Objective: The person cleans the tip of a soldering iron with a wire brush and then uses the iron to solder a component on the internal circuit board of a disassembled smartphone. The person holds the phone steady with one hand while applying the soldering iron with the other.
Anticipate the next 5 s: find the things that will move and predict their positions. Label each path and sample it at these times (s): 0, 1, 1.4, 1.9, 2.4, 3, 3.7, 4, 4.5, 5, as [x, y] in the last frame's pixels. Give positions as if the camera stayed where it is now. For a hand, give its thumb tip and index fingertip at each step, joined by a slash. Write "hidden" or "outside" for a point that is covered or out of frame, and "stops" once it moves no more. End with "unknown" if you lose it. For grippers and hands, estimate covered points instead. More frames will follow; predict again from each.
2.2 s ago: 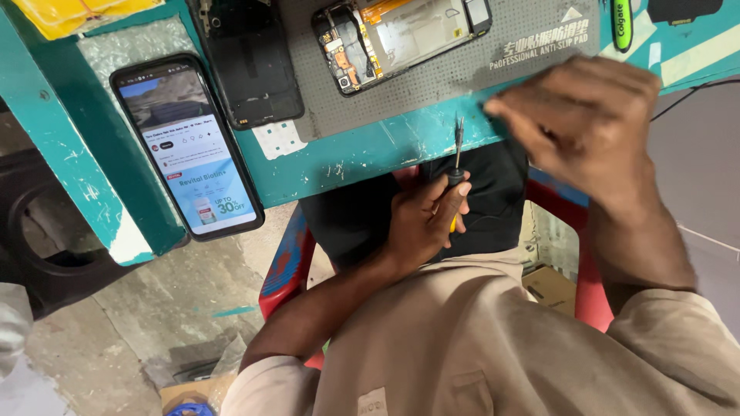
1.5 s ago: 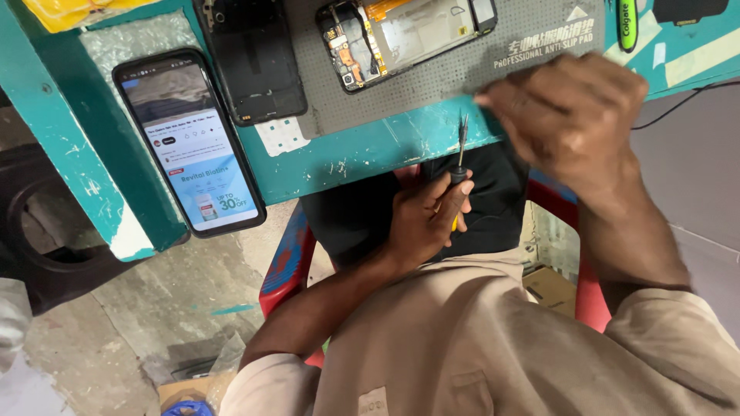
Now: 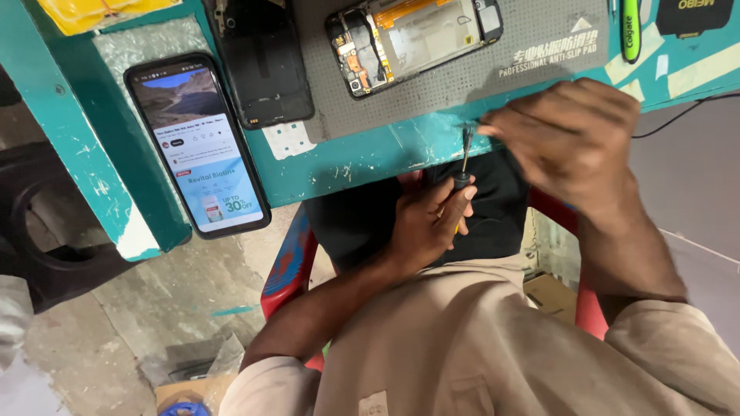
small thin metal scraper: [473, 126] hidden hidden hidden hidden [486, 137] [487, 120] [488, 112] [489, 100] [485, 98]
left hand: [471, 196]/[475, 181] [468, 199]/[473, 197] [471, 197]/[472, 200] [472, 198]/[474, 184] [473, 198]/[475, 185] [470, 195]/[474, 181] [460, 189]/[472, 177] stops
right hand: [496, 113]/[495, 112] [489, 196]/[517, 198] [500, 193]/[518, 200] [493, 182]/[520, 184] [499, 183]/[523, 190] [501, 134]/[504, 121] [499, 117]/[497, 115] [502, 112]/[501, 111] [499, 103]/[499, 102] [500, 105]/[507, 101]

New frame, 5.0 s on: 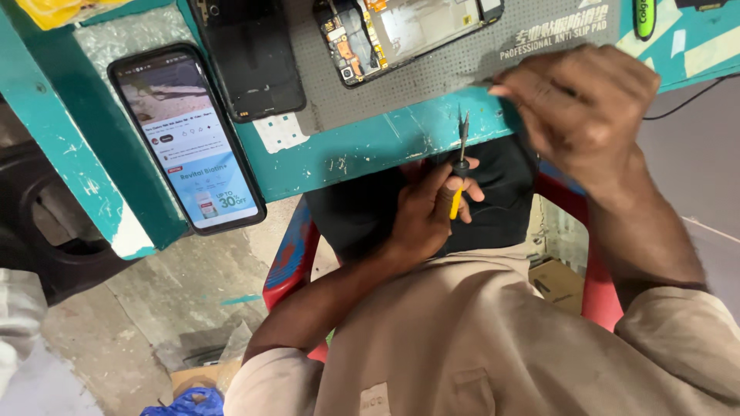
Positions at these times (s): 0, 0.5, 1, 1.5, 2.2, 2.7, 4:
small thin metal scraper: [483, 83] [495, 105] [477, 118] hidden hidden [482, 120] hidden
left hand: [458, 177]/[475, 162] [473, 185]/[465, 170] [484, 193]/[458, 174] [483, 194]/[451, 173] [481, 197]/[450, 177] [482, 197]/[452, 173] [483, 195]/[456, 171]
right hand: [499, 91]/[506, 85] [513, 103]/[514, 96] [502, 113]/[501, 112] [506, 106]/[506, 105] [507, 90]/[511, 89] [507, 101]/[506, 104] [502, 80]/[515, 83]

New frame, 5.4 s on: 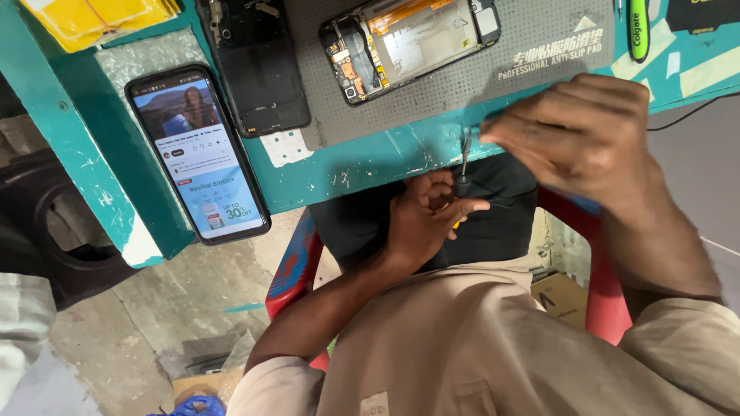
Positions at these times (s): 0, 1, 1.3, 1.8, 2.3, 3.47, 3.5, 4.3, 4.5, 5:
small thin metal scraper: [475, 131] hidden hidden [471, 140] [484, 103] hidden hidden hidden hidden [481, 146]
left hand: [479, 203]/[456, 183] [470, 195]/[459, 183] [457, 193]/[464, 179] [455, 187]/[469, 170] [458, 189]/[468, 176] [465, 194]/[467, 174] stops
right hand: [493, 130]/[494, 123] [492, 107]/[502, 102] [491, 108]/[496, 100] [485, 128]/[490, 126] [494, 121]/[507, 118] [500, 118]/[510, 108] [504, 111]/[513, 101] [500, 126]/[507, 124] [506, 112]/[519, 108] [493, 138]/[502, 131]

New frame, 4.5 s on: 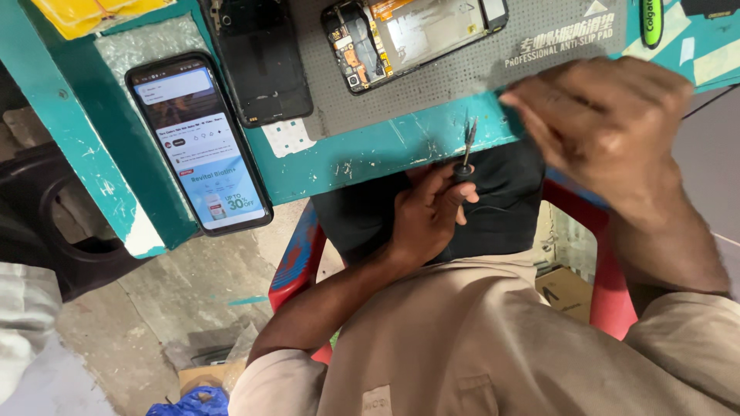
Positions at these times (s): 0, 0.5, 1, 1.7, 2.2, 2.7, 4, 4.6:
yellow and black soldering iron: [462, 183] [464, 183] [466, 183] [462, 185] [463, 186] [462, 185] [494, 202] [700, 123]
small thin metal scraper: hidden [485, 139] [488, 122] [492, 97] [484, 115] [543, 68] hidden hidden
disassembled smartphone with exposed circuit board: [414, 31] [414, 31] [414, 31] [414, 31] [414, 31] [414, 31] [414, 31] [402, 14]
left hand: [469, 188]/[468, 167] [471, 190]/[466, 168] [473, 191]/[467, 166] [470, 191]/[465, 167] [464, 189]/[471, 177] [461, 188]/[476, 173] [500, 217]/[495, 202] [465, 90]/[430, 1]
right hand: [512, 104]/[525, 99] [498, 130]/[507, 123] [509, 103]/[525, 99] [508, 109]/[515, 107] [506, 117]/[514, 113] [573, 86]/[574, 60] [515, 218]/[497, 236] [676, 165]/outside

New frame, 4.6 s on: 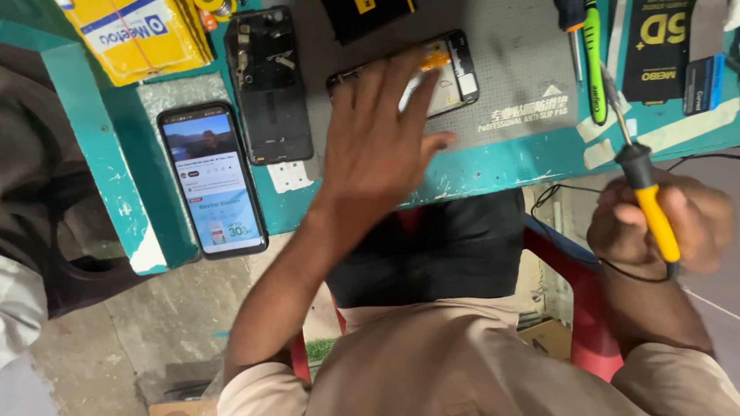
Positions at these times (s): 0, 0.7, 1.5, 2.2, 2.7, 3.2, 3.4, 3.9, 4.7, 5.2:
yellow and black soldering iron: [643, 183] [606, 143] [573, 155] [574, 155] [598, 144] [668, 136] [694, 133] [585, 133] [577, 136] [578, 136]
disassembled smartphone with exposed circuit board: [404, 81] [424, 108] [415, 106] [413, 108] [420, 108] [414, 112] [417, 112] stops
left hand: [452, 142]/[426, 74] [432, 164]/[473, 83] [441, 176]/[458, 100] [447, 181]/[464, 99] [446, 176]/[459, 114] [442, 180]/[446, 126] [444, 177]/[446, 131] [444, 179]/[434, 153] [446, 176]/[436, 154] [448, 174]/[435, 155]
right hand: [626, 215]/[679, 189] [617, 162]/[633, 140] [569, 168]/[596, 149] [573, 165]/[600, 150] [602, 148]/[619, 144] outside/[693, 135] [705, 161]/[660, 147] [578, 138]/[600, 121] [569, 141]/[594, 120] [568, 142]/[593, 121]

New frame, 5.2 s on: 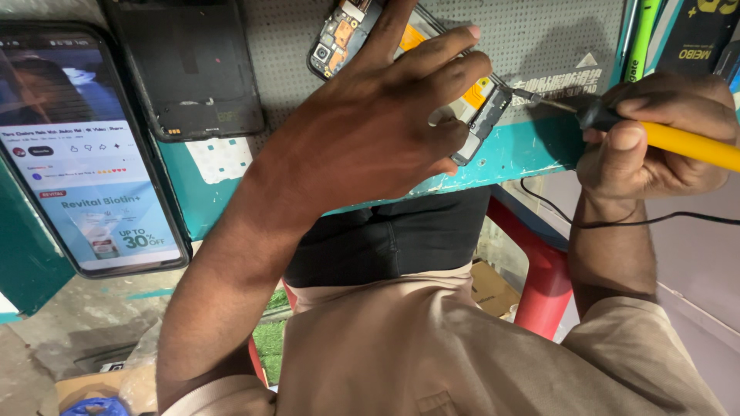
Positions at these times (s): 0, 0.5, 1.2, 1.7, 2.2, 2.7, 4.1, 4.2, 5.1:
yellow and black soldering iron: [622, 126] [621, 125] [623, 117] [634, 108] [631, 111] stops
left hand: [446, 167]/[431, 139] [446, 157]/[424, 141] [448, 159]/[432, 143] [452, 159]/[429, 143] [450, 161]/[431, 141] [442, 162]/[433, 140] [453, 166]/[436, 139] [451, 168]/[439, 136] [464, 174]/[460, 125]
right hand: [613, 137]/[642, 105] [610, 129]/[635, 107] [616, 118]/[639, 101] [631, 110]/[641, 96] [631, 113]/[639, 98] [627, 120]/[638, 102] stops

